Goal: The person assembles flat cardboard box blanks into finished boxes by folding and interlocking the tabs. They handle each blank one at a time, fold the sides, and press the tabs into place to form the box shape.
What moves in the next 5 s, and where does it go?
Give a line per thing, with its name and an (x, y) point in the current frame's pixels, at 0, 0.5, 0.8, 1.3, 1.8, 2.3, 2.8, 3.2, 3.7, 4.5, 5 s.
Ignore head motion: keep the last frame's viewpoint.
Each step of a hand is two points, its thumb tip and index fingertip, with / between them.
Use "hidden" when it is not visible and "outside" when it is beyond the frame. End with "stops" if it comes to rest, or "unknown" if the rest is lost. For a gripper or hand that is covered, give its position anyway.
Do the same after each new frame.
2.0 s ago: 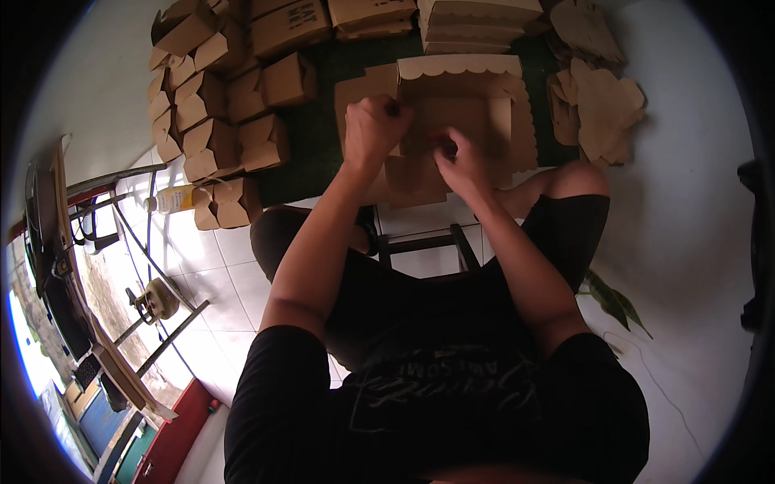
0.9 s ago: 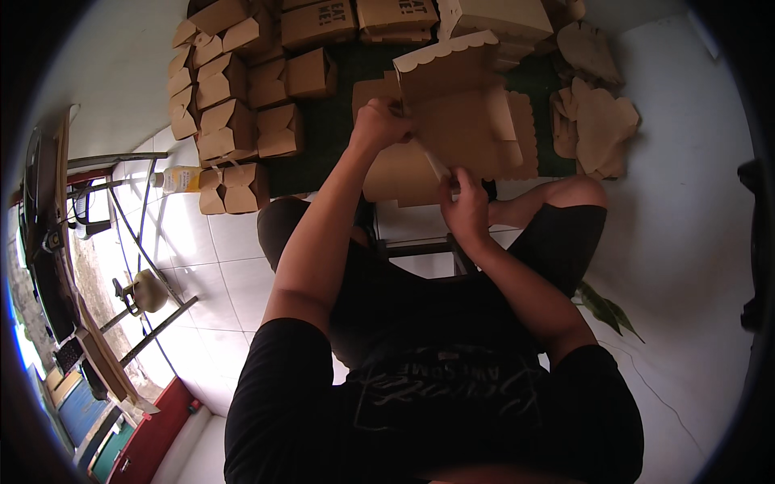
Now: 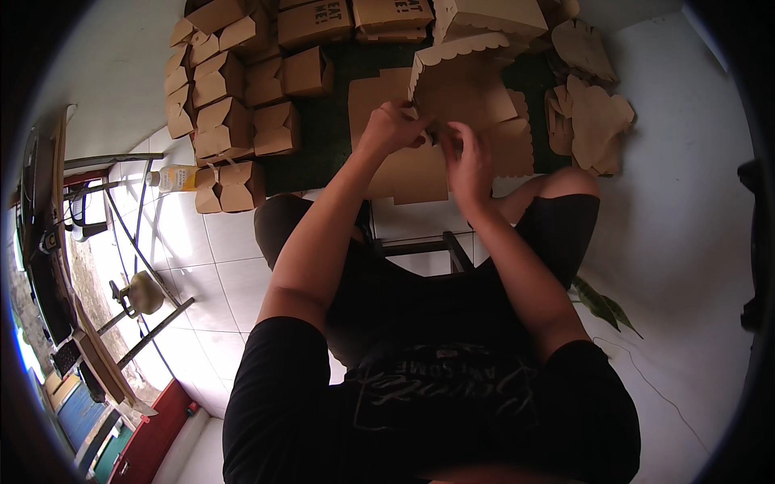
brown cardboard box with scalloped lid: (464, 92) (470, 96) (470, 97) (470, 97) (470, 98) (471, 98) (471, 99) (472, 99) stops
left hand: (430, 120)/(411, 109) (438, 124)/(415, 109) (441, 123)/(421, 112) (441, 126)/(426, 116) (442, 128)/(425, 118) (442, 130)/(424, 119) (442, 129)/(423, 120) (444, 130)/(425, 121) stops
right hand: (444, 138)/(452, 123) (446, 125)/(448, 126) (453, 130)/(449, 126) stops

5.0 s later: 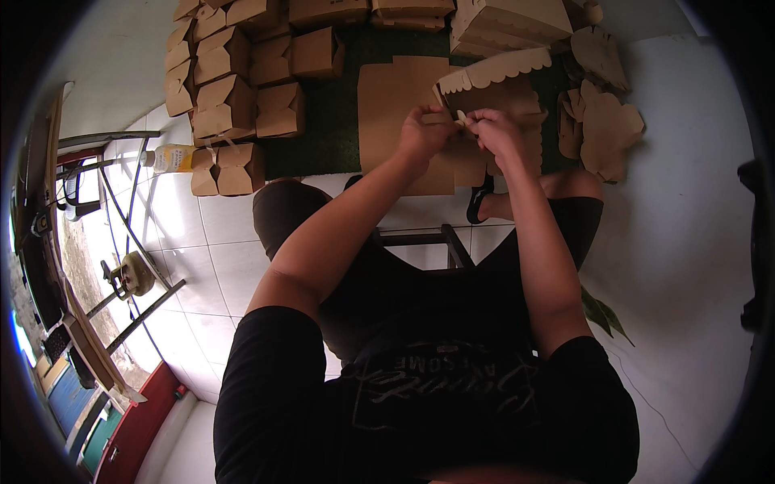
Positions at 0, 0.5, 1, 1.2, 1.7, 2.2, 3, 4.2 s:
left hand: (458, 128)/(439, 112) (456, 126)/(435, 112) (455, 127)/(433, 112) (455, 126)/(432, 112) (454, 126)/(430, 112) (456, 127)/(431, 112) (461, 126)/(436, 113) (463, 132)/(455, 123)

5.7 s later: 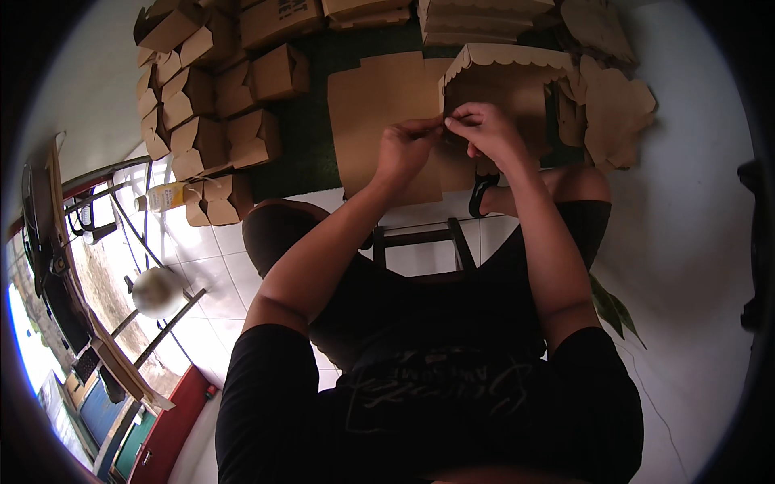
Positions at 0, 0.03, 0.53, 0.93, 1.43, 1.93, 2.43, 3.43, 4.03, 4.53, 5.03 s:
brown cardboard box with scalloped lid: (505, 99) (505, 99) (494, 113) (495, 108) (493, 109) (490, 114) (488, 118) (489, 109) (489, 101) (486, 98) (478, 100)
left hand: (439, 131)/(438, 121) (439, 132)/(439, 121) (430, 120)/(432, 101) (425, 119)/(426, 108) (428, 114)/(426, 106) (425, 106)/(419, 105) (425, 106)/(419, 106) (421, 110)/(415, 109) (418, 105)/(411, 106) (414, 105)/(408, 106) (406, 101)/(401, 99)
right hand: (446, 121)/(449, 122) (446, 120)/(449, 122) (434, 112)/(436, 108) (431, 112)/(432, 106) (431, 105)/(432, 104) (429, 113)/(426, 105) (427, 114)/(425, 105) (424, 107)/(427, 104) (424, 105)/(428, 99) (429, 110)/(424, 100) (423, 113)/(415, 102)

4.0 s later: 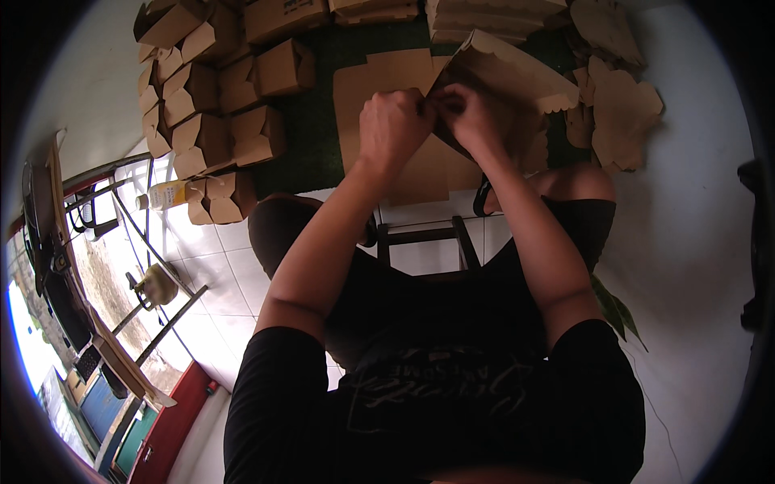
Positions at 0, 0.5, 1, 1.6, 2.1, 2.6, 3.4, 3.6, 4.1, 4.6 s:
brown cardboard box with scalloped lid: (496, 100) (493, 98) (486, 99) (485, 99) (476, 109) (463, 116) (466, 102) (469, 98) (471, 101) (460, 90)
left hand: (425, 104)/(418, 105) (421, 103)/(415, 104) (413, 99)/(407, 97) (410, 103)/(409, 97) (402, 100)/(403, 90) (403, 88)/(407, 76) (438, 182)/(444, 151) (440, 166)/(440, 149) (417, 170)/(422, 149) (422, 146)/(418, 137)
right hand: (431, 103)/(435, 97) (436, 109)/(431, 98) (430, 111)/(421, 100) (428, 114)/(420, 102) (419, 119)/(414, 102) (424, 143)/(434, 121) (488, 159)/(472, 143) (470, 153)/(464, 141) (455, 140)/(450, 132) (448, 129)/(443, 120)

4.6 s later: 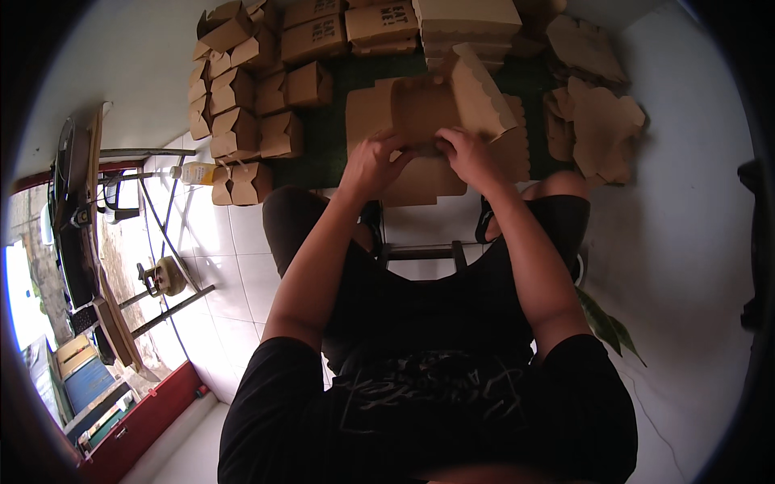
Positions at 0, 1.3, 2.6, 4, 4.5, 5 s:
brown cardboard box with scalloped lid: (448, 109) (436, 101) (402, 119) (391, 117) (387, 125) (383, 123)
left hand: (414, 154)/(411, 146) (412, 142)/(409, 138) (429, 139)/(426, 130) (434, 146)/(432, 142) stops
right hand: (439, 143)/(435, 136) (481, 153)/(474, 156) (454, 132)/(458, 128) (449, 145)/(445, 134) stops

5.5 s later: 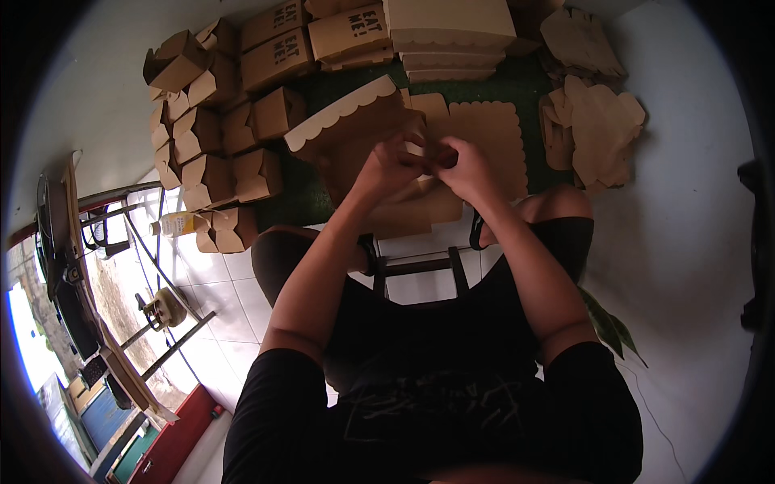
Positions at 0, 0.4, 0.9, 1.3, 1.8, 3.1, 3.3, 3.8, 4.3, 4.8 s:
brown cardboard box with scalloped lid: (366, 145) (374, 149) (375, 150) (382, 155) (383, 157) (384, 154) (384, 156) (384, 159) (387, 160) (378, 151)
left hand: (418, 168)/(419, 146) (420, 167)/(424, 140) (416, 162)/(417, 139) (416, 159)/(418, 142) (410, 149)/(404, 137) (424, 147)/(419, 137) (425, 147)/(419, 139) (420, 148)/(422, 142) (425, 149)/(421, 143) (427, 148)/(411, 146)
right hand: (427, 166)/(432, 148) (438, 160)/(440, 145) (440, 159)/(443, 150) (436, 154)/(445, 156) (437, 159)/(447, 159) (433, 133)/(431, 137) (433, 138)/(433, 138) (439, 140)/(439, 137) (435, 141)/(435, 139) (432, 141)/(431, 140)

